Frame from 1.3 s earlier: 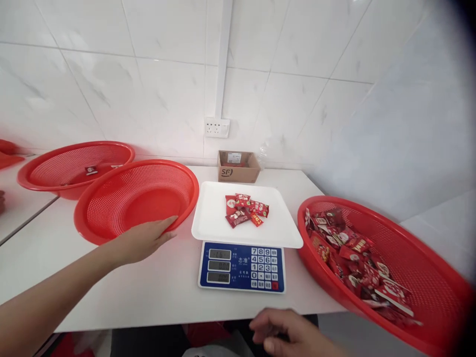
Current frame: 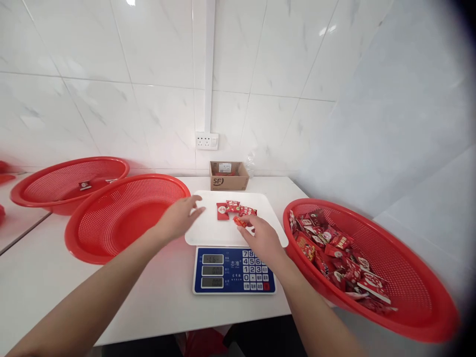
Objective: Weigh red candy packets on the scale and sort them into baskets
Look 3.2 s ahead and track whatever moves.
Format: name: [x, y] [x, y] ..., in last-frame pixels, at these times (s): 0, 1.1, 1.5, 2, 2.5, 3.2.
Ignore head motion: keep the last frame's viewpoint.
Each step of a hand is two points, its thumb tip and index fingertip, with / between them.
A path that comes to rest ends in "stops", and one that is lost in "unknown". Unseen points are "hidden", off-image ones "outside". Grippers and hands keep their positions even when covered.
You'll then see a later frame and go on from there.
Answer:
small orange-red candy packet: [240, 221] [157, 234] [157, 234] [157, 234] [157, 234] hidden
red candy packet with white circle: [222, 210] [225, 206] [203, 213] [170, 224] [170, 224] hidden
dark red candy packet: hidden hidden hidden [226, 219] [219, 208] [190, 199]
red candy packet with white lettering: [233, 206] [233, 206] [237, 210] [234, 220] [231, 208] hidden
red candy packet with white pattern: [248, 212] [248, 215] [248, 216] [241, 222] [244, 215] [241, 220]
left hand: [203, 207]/[202, 202] [227, 218]/[229, 213] [181, 205]/[190, 205] [229, 230]/[229, 212] [224, 207]/[228, 207] [191, 204]/[191, 199]
right hand: [239, 225]/[237, 220] [239, 223]/[233, 214] [242, 221]/[240, 211] [230, 227]/[229, 207] [235, 216]/[233, 209] [243, 212]/[240, 216]

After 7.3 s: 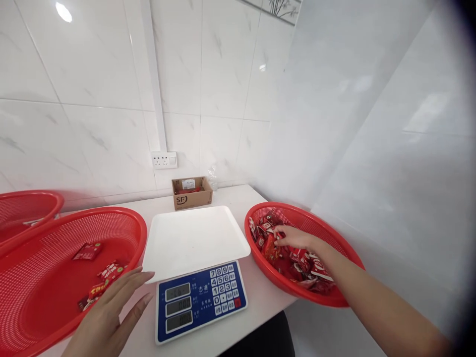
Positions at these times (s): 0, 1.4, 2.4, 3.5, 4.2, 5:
large red and gold candy packet: hidden [189, 232] [180, 235] [181, 233] [176, 235] [176, 235]
red candy packet with black lettering: hidden [216, 221] hidden [205, 236] [212, 237] [212, 237]
left hand: [142, 295]/[148, 275] [204, 263]/[204, 243] [216, 256]/[214, 238] [191, 257]/[199, 247] [216, 240]/[213, 221] [189, 272]/[191, 250]

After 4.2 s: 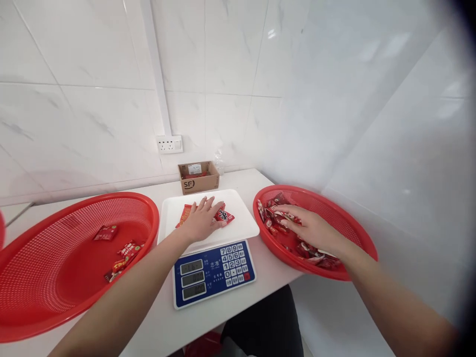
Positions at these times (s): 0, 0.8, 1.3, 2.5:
left hand: [225, 222]/[222, 205] [201, 250]/[203, 231] [187, 268]/[191, 251] [180, 277]/[185, 259]
right hand: [283, 219]/[273, 210] [274, 237]/[272, 234] unknown

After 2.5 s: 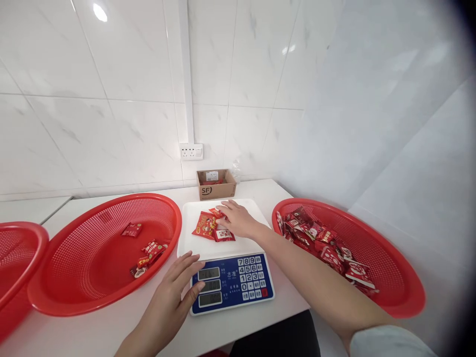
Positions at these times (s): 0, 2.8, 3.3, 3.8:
small red candy packet with yellow lettering: [216, 212] [226, 224] stops
right hand: [219, 219]/[217, 209] [267, 254]/[259, 244] [248, 244]/[239, 231] [238, 231]/[232, 220]

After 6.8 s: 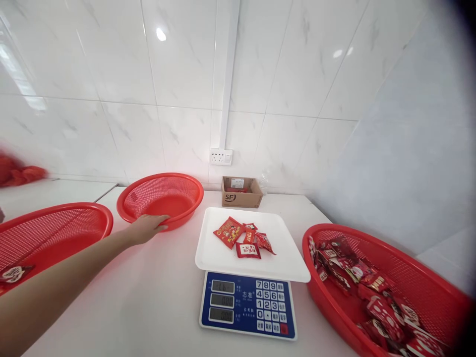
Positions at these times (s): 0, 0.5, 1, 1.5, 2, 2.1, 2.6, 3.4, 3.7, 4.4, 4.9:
red candy packet with white label: [248, 250] [248, 250] [252, 267] [244, 250] [173, 214] [157, 209] stops
red candy packet with black lettering: [264, 242] [264, 242] [264, 242] [262, 244] [263, 247] [263, 247] [265, 245] [200, 199] [176, 212] stops
small red candy packet with yellow lettering: [250, 236] [250, 236] [250, 236] [250, 236] [250, 236] [250, 236] [250, 236] [250, 236] [249, 239] [214, 220] [189, 206]
left hand: [168, 224]/[170, 217] [242, 253]/[248, 239] [246, 264]/[246, 263] [236, 246]/[248, 237] [211, 217]/[213, 208] [222, 231]/[226, 219] [248, 251]/[244, 246] [203, 203]/[204, 198] [203, 222]/[201, 212] [230, 230]/[227, 238] [239, 257]/[244, 244]

